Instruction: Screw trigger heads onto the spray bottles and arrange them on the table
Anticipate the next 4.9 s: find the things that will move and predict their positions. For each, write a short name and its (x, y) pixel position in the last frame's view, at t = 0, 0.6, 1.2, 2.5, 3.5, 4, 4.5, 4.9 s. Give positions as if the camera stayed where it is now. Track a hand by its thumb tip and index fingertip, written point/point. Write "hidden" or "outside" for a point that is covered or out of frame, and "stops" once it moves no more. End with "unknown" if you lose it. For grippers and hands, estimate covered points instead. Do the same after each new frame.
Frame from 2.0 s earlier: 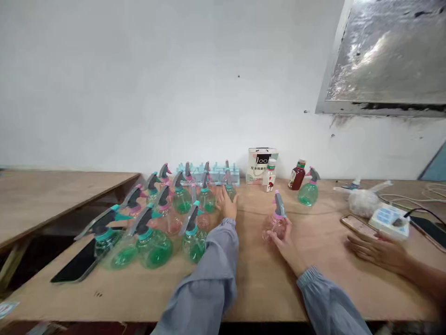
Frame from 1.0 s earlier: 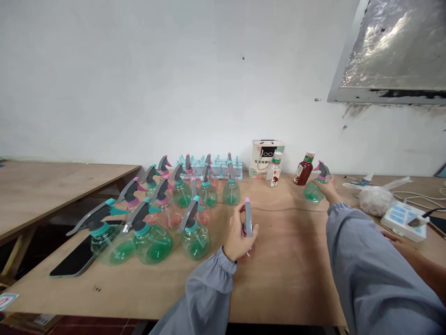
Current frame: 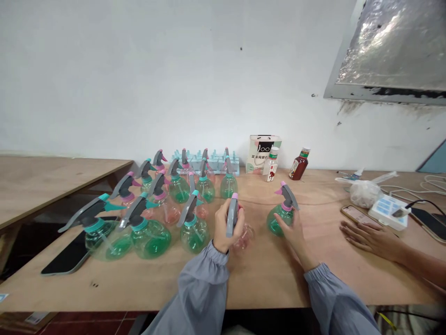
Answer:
pink spray bottle with grey trigger: (239, 229) (237, 226) (236, 230) (231, 210) (233, 209) (233, 211) (234, 211) (237, 213)
green spray bottle with pink collar: (281, 216) (281, 217) (281, 217) hidden (261, 224) (264, 225) (290, 201) (309, 182)
left hand: (244, 209)/(242, 210) (239, 207)/(236, 210) (246, 209)/(240, 201) (240, 220)/(223, 206) (241, 220)/(225, 206) (241, 221)/(225, 206) (243, 222)/(227, 206) (245, 225)/(230, 208)

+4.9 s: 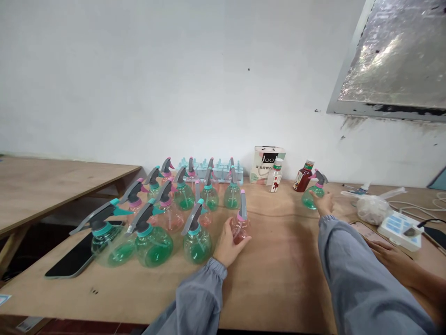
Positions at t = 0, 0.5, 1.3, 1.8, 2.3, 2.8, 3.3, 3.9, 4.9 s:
pink spray bottle with grey trigger: (240, 223) (251, 233) (260, 238) (260, 238) (259, 239) (259, 238) (261, 236) (264, 238) hidden
green spray bottle with teal collar: (232, 194) (232, 194) (238, 190) (237, 216) stops
left hand: (247, 237)/(233, 218) (260, 250)/(247, 224) (244, 199)/(234, 185) (245, 222)/(233, 207) (244, 225)/(224, 207) (244, 227)/(228, 209) stops
right hand: (312, 186)/(323, 190) (249, 225)/(253, 202) (255, 220)/(254, 210) (256, 218)/(256, 209) (255, 221)/(255, 218) (256, 224)/(256, 217) (259, 226)/(259, 217) (259, 220)/(260, 212) unknown

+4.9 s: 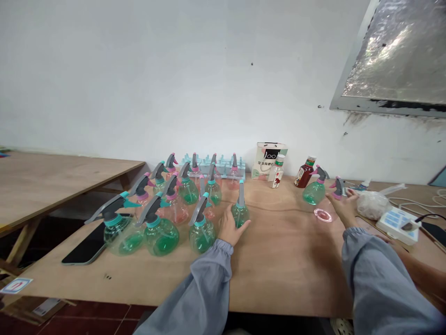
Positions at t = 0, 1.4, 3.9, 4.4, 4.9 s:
green spray bottle with teal collar: (240, 212) hidden (342, 241) (341, 225) (338, 223)
pink spray bottle with grey trigger: (233, 177) (239, 180) (235, 206) (236, 205) (246, 215)
left hand: (247, 221)/(232, 204) (248, 184)/(246, 179) (244, 217)/(243, 202) (244, 218)/(243, 202) (251, 231)/(257, 212)

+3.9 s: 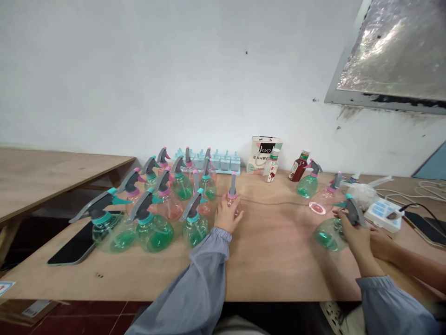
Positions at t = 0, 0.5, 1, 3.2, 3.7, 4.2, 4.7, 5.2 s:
green spray bottle with teal collar: (333, 231) (333, 216) (330, 213) stops
pink spray bottle with grey trigger: (231, 200) (231, 200) (242, 209) (271, 235) (356, 247) (353, 237) stops
green spray bottle with teal collar: (196, 226) (196, 226) (196, 226) (212, 235) (215, 234) (217, 237) (243, 232) (246, 231)
left hand: (239, 211)/(239, 196) (239, 212)/(239, 196) (247, 224)/(252, 206) (217, 240)/(206, 221) (218, 242)/(207, 223) (218, 244)/(211, 225) (236, 237)/(223, 216) (212, 202)/(196, 188)
right hand: (340, 210)/(339, 211) (336, 199)/(337, 201) (344, 214)/(359, 201) (271, 212)/(271, 208) (359, 226)/(365, 229) (346, 226)/(343, 221) (237, 216)/(244, 199) (242, 218)/(245, 207)

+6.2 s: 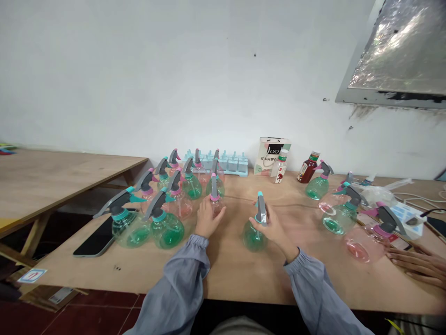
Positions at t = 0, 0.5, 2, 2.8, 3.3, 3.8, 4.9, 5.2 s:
green spray bottle with teal collar: (256, 232) (275, 214) (298, 184) stops
pink spray bottle with grey trigger: (215, 201) (214, 200) (247, 221) (247, 225) (248, 225) (249, 226) (252, 223) (281, 218)
green spray bottle with teal collar: (220, 184) (220, 184) (215, 182) (222, 197) stops
left hand: (223, 206)/(214, 195) (223, 207)/(215, 195) (221, 183)/(203, 171) (228, 202)/(216, 189) stops
right hand: (250, 216)/(253, 205) (273, 204)/(280, 203) (243, 210)/(247, 193) (245, 214)/(247, 197) (244, 213)/(248, 203) (247, 212)/(247, 203) (250, 210)/(250, 203) (282, 204)/(282, 204)

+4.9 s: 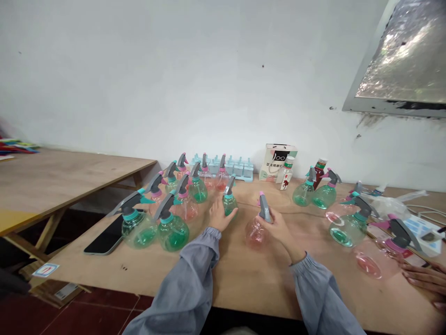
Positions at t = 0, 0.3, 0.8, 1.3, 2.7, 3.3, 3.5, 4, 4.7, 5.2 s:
pink spray bottle with grey trigger: (257, 230) (287, 226) (313, 208) stops
green spray bottle with teal collar: (229, 202) (229, 202) (230, 203) (250, 217) (258, 233) (258, 236) (257, 231) (285, 233) (333, 235) (333, 235)
pink spray bottle with grey trigger: (222, 178) (222, 178) (222, 178) (222, 178) (226, 205) (227, 206) (228, 205) (227, 205) (231, 209) (250, 238)
left hand: (235, 209)/(223, 194) (235, 209)/(223, 194) (236, 210)/(224, 195) (254, 226)/(246, 209) (233, 215)/(233, 202) (234, 216)/(235, 203) (235, 216)/(236, 203) (234, 216)/(236, 204) (239, 223)/(241, 208) (245, 260)/(263, 243)
right hand: (255, 217)/(255, 210) (288, 212)/(287, 212) (317, 195)/(324, 198) (249, 212)/(256, 194) (255, 220)/(258, 212) (254, 220)/(256, 205) (254, 215)/(257, 206) unknown

